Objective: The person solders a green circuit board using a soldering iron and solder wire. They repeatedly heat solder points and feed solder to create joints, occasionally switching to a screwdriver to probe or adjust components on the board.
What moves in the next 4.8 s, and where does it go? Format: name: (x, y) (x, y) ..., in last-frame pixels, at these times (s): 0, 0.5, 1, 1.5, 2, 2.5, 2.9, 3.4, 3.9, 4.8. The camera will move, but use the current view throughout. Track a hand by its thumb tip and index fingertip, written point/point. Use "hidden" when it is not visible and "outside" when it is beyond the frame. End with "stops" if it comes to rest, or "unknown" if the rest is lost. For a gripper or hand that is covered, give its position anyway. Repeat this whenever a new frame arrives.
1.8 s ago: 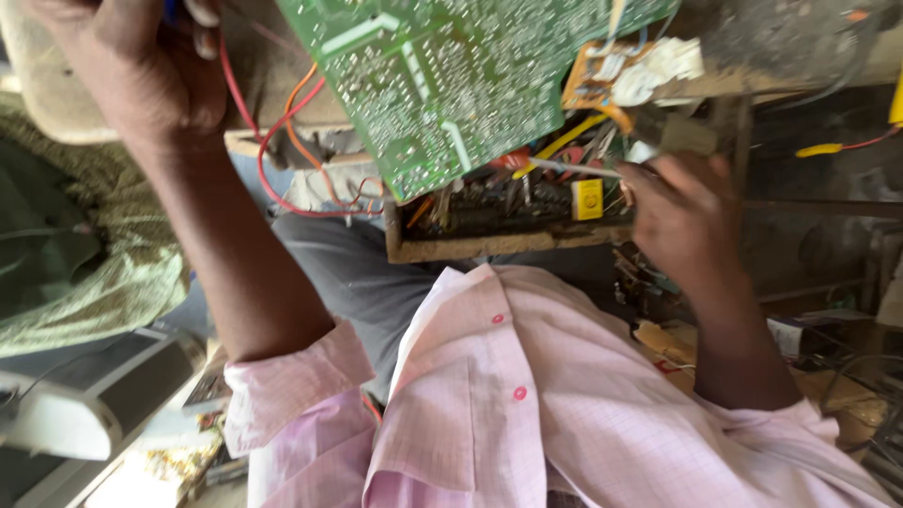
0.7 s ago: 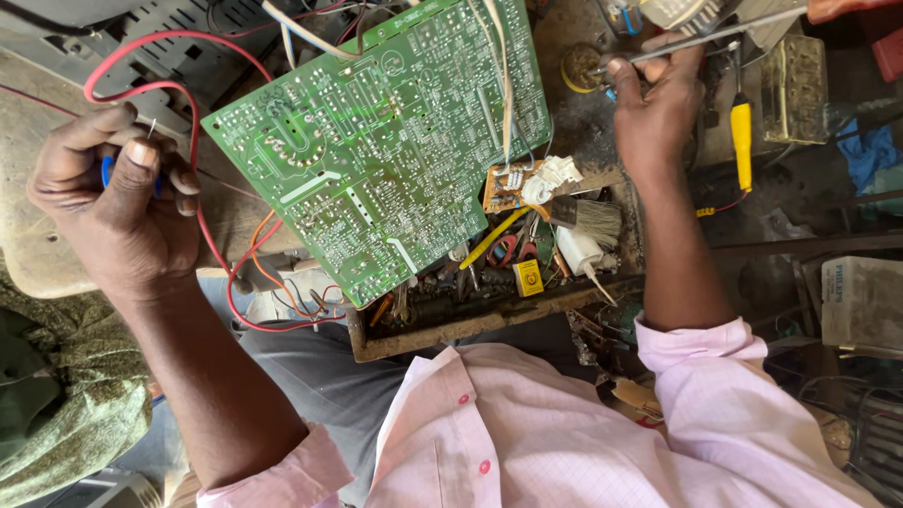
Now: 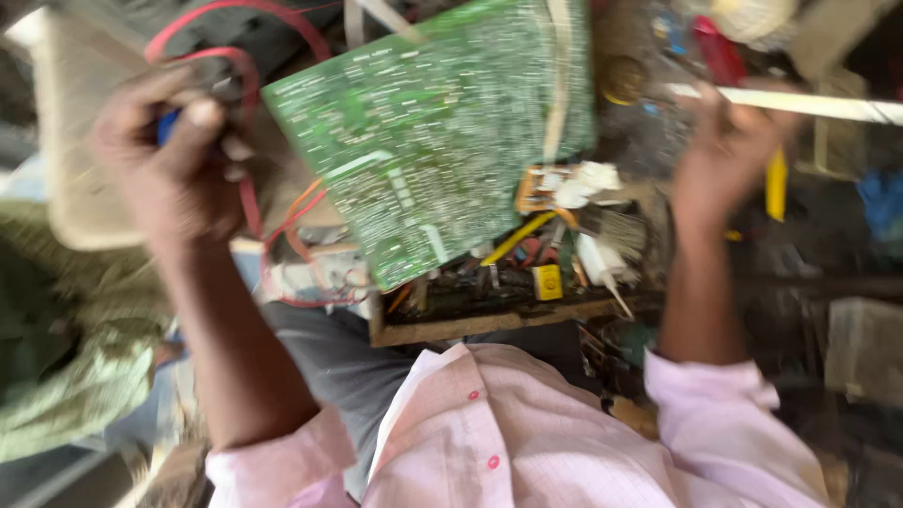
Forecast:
long screwdriver with orange-red handle: (858, 109) (647, 252) (580, 224) (572, 228) (580, 231) (569, 243) (564, 248) (540, 271) (540, 280) (635, 294)
blue spool of solder wire: (178, 128) (220, 100) (247, 110) (246, 112) (243, 115) (243, 116) (243, 117) (240, 117) (239, 117) (217, 110)
left hand: (210, 101)/(196, 78) (268, 79)/(254, 52) (305, 91)/(295, 61) (306, 96)/(295, 63) (304, 97)/(291, 64) (304, 98)/(290, 64) (302, 98)/(290, 62) (302, 100)/(287, 65) (298, 100)/(283, 66) (275, 87)/(258, 56)
right hand: (708, 80)/(771, 67) (524, 169)/(562, 174) (453, 116)/(490, 114) (446, 117)/(481, 112) (450, 120)/(486, 119) (446, 128)/(478, 128) (448, 128)/(473, 130) (441, 141)/(464, 137) (432, 155)/(455, 155) (639, 286)/(644, 266)

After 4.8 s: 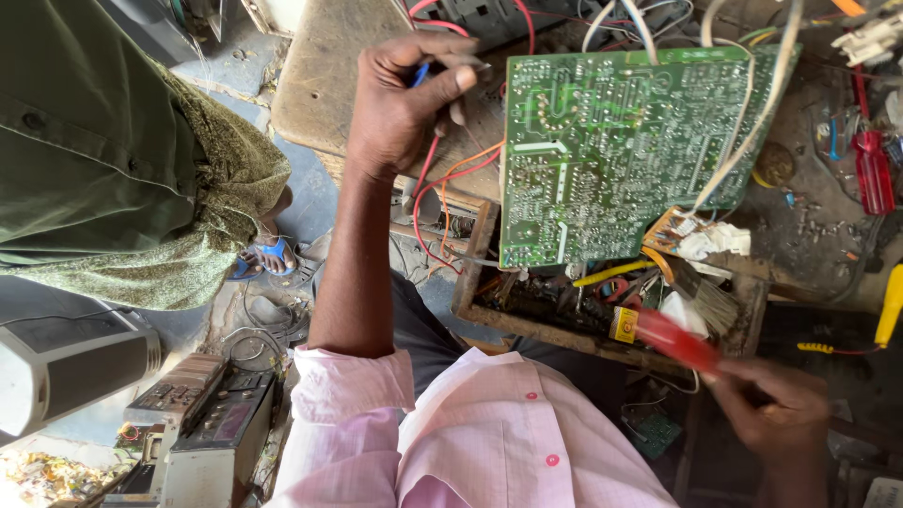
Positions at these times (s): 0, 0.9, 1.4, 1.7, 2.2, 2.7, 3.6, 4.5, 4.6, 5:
long screwdriver with orange-red handle: (717, 370) (570, 292) stops
yellow soldering iron: (895, 285) (895, 285) (832, 267) (796, 256) (737, 239) (707, 199) (683, 201) (683, 199) (683, 198) (673, 196)
blue spool of solder wire: (422, 73) (380, 67) (389, 90) (407, 132) (459, 150) (472, 148) (490, 150) stops
left hand: (475, 71)/(475, 42) (428, 25)/(423, 13) (437, 59)/(444, 49) (456, 118)/(453, 98) (507, 131)/(493, 106) (520, 135)/(506, 108) (532, 139)/(516, 100) (541, 138)/(520, 85) stops
right hand: (707, 369)/(719, 351) (863, 311)/outside unknown

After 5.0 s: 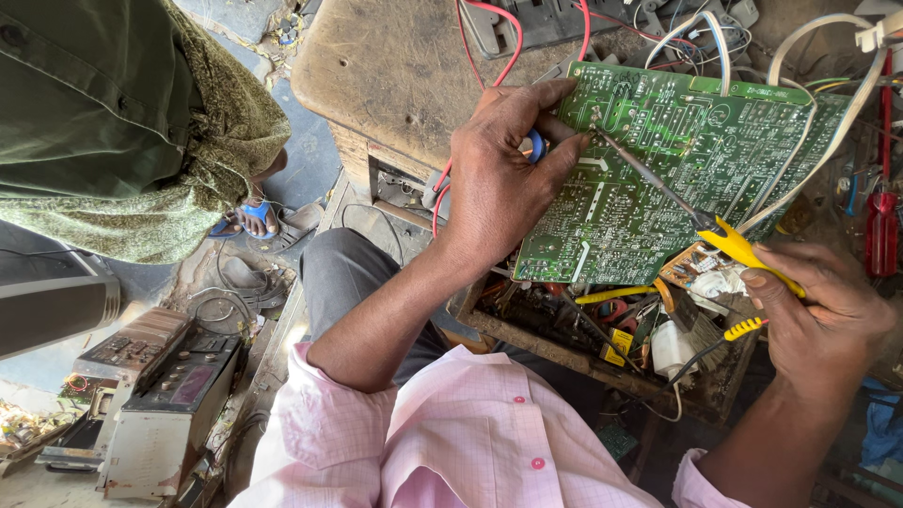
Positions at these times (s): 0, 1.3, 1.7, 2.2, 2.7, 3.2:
blue spool of solder wire: (532, 147) (528, 141) (526, 137) (528, 135) stops
left hand: (575, 143)/(568, 83) (576, 139)/(566, 75) (574, 136)/(563, 71) (573, 139)/(567, 69) stops
right hand: (748, 269)/(767, 252) (746, 260)/(763, 249) (743, 258)/(760, 248) (753, 267)/(769, 254) (768, 261)/(780, 252) (767, 258)/(777, 249)

